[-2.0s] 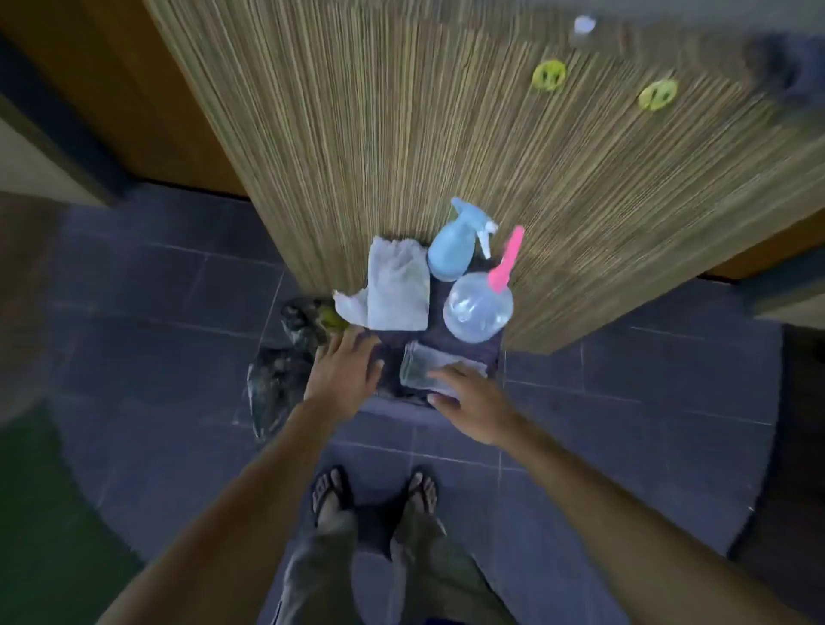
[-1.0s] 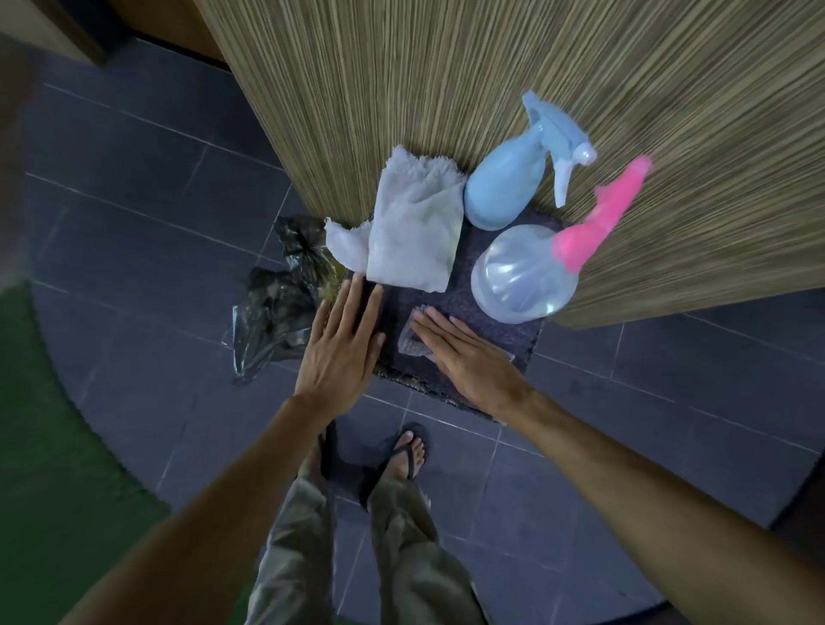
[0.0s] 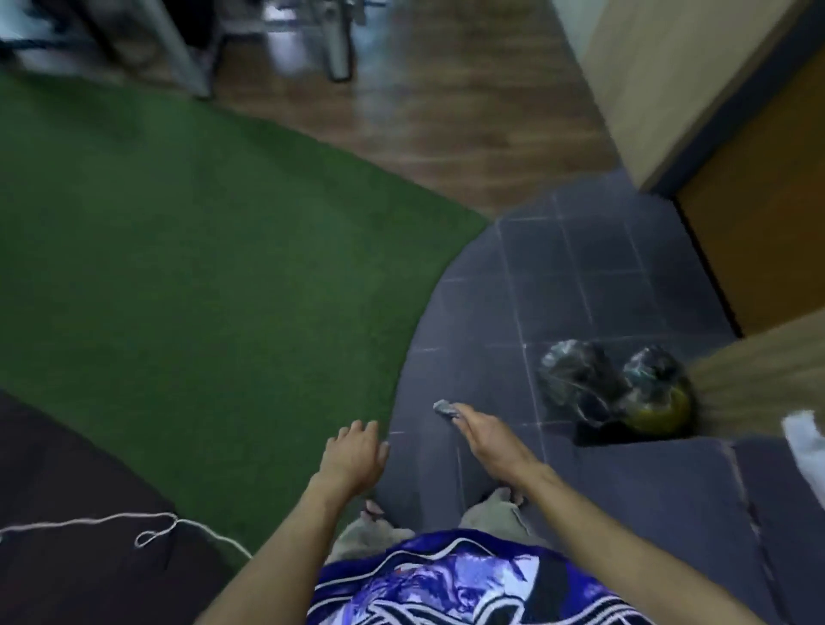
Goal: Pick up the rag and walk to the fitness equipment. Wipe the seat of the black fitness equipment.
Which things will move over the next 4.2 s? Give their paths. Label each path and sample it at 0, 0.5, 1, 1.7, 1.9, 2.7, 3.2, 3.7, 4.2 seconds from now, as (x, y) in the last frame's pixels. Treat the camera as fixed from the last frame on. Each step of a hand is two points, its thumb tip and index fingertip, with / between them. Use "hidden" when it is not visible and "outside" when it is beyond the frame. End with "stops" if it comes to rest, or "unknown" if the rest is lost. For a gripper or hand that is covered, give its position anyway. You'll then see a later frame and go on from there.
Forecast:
folded gray rag: (446, 410) (167, 383) outside outside outside outside outside outside outside
left hand: (385, 442)/(373, 430) (163, 430)/(160, 434) outside outside outside outside outside outside outside
right hand: (456, 419)/(446, 410) (173, 379)/(183, 382) outside outside outside outside outside outside outside

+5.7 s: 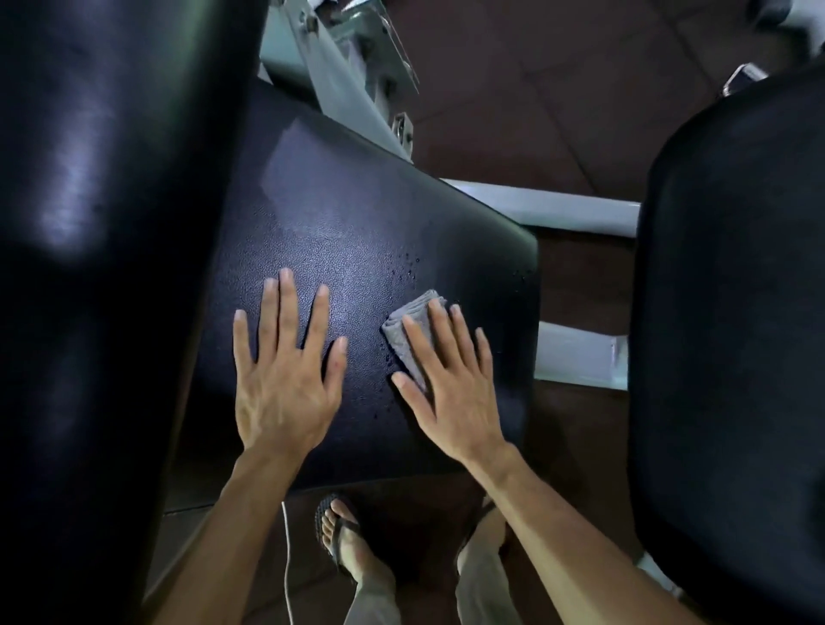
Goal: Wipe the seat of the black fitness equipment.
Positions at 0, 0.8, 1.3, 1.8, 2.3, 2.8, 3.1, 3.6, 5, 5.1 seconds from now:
folded gray rag: (418, 338) (473, 281) (507, 337) (492, 370) (448, 342) (428, 293) (482, 381) (450, 377) (462, 320) (403, 312)
right hand: (401, 370)/(413, 316) (468, 283)/(495, 262) (500, 335)/(529, 308) (484, 373)/(509, 336) (430, 357)/(452, 313) (418, 298)/(439, 261) (476, 382)/(498, 344) (437, 390)/(456, 342) (446, 325)/(482, 298) (387, 324)/(416, 283)

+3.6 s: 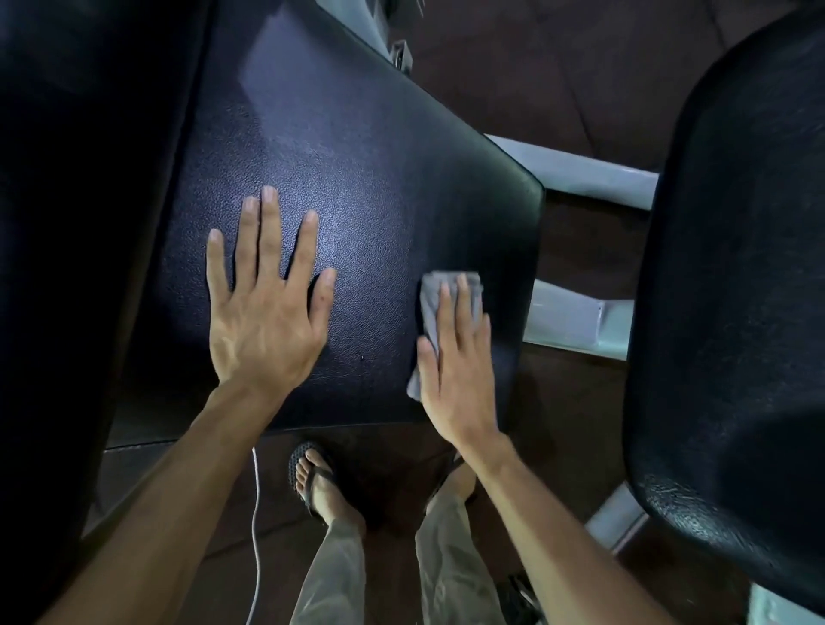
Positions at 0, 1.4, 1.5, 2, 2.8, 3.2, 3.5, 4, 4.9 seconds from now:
folded gray rag: (443, 322) (460, 264) (399, 248) (442, 168) (365, 217) (449, 217) (433, 339) (428, 314) (405, 297)
right hand: (429, 335)/(452, 286) (443, 267)/(482, 243) (381, 260)/(415, 218) (423, 163)/(461, 132) (353, 241)/(355, 186) (422, 221)/(454, 182) (414, 352)/(432, 304) (403, 328)/(430, 277) (381, 316)/(413, 261)

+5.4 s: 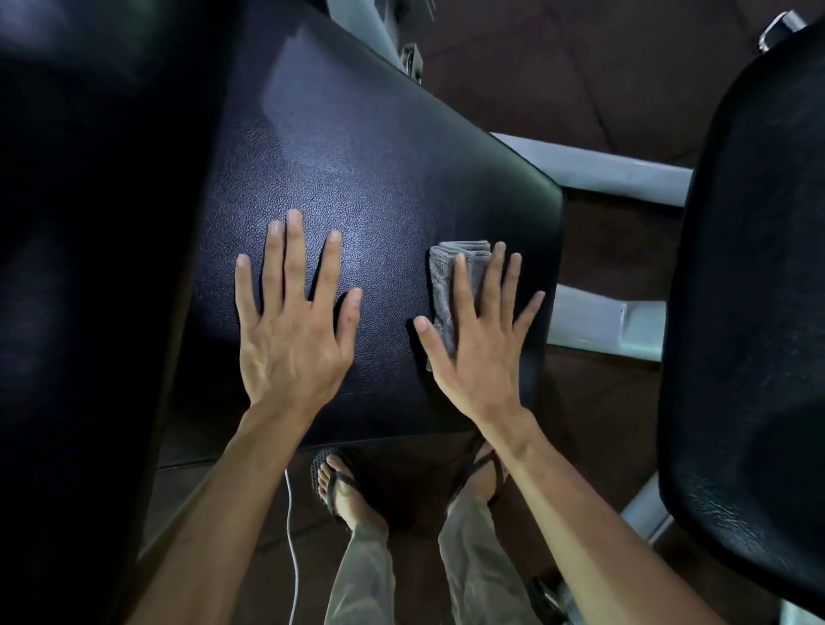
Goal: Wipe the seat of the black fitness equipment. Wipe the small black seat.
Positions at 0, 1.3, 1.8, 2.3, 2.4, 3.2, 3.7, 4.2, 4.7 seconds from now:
folded gray rag: (456, 296) (518, 490) outside outside outside outside outside outside outside
left hand: (349, 287)/(324, 231) (476, 553)/(440, 483) outside outside outside outside outside outside outside
right hand: (422, 314)/(467, 258) (542, 534)/(529, 470) outside outside outside outside outside outside outside

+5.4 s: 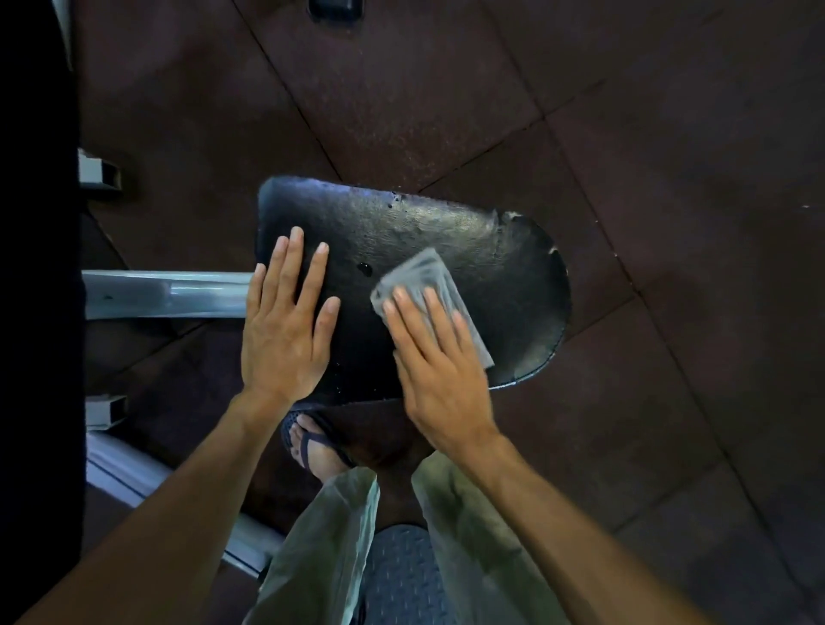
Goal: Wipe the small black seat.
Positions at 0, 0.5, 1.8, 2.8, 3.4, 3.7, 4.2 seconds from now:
folded gray rag: (431, 307) (406, 304) (454, 320) (425, 337) (354, 329) (394, 313) (305, 290)
left hand: (328, 295)/(315, 245) (329, 296)/(316, 246) (335, 297)/(314, 245) (452, 357)/(429, 308) (372, 334)/(356, 276) (424, 326)/(411, 274) (320, 291)/(307, 237)
right hand: (403, 352)/(398, 303) (394, 339)/(402, 286) (444, 355)/(452, 298) (477, 289)/(497, 240) stops

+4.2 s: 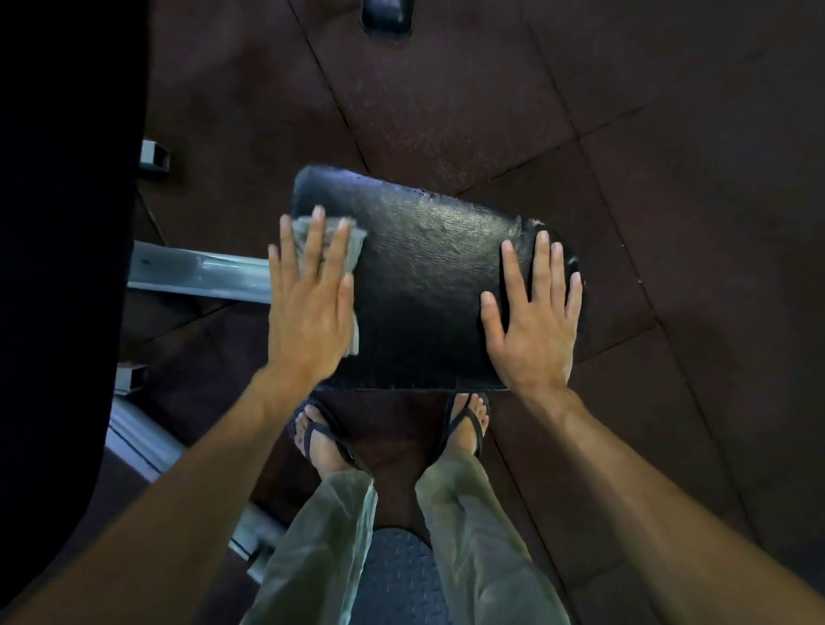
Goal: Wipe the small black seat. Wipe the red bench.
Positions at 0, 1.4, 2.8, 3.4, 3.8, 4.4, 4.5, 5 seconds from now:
folded gray rag: (327, 271) (423, 290) (462, 286) (463, 290) (459, 281) (528, 462) (584, 563) outside
left hand: (341, 276)/(334, 223) (370, 278)/(354, 229) (372, 279)/(356, 228) (372, 279)/(354, 230) (372, 280)/(355, 230) (440, 483)/(425, 423) (469, 572)/(453, 508) outside
right hand: (492, 292)/(516, 245) (429, 277)/(463, 228) (428, 313)/(446, 261) (416, 329)/(451, 267) (443, 305)/(451, 259) (519, 494)/(524, 439) (568, 585)/(568, 517) outside

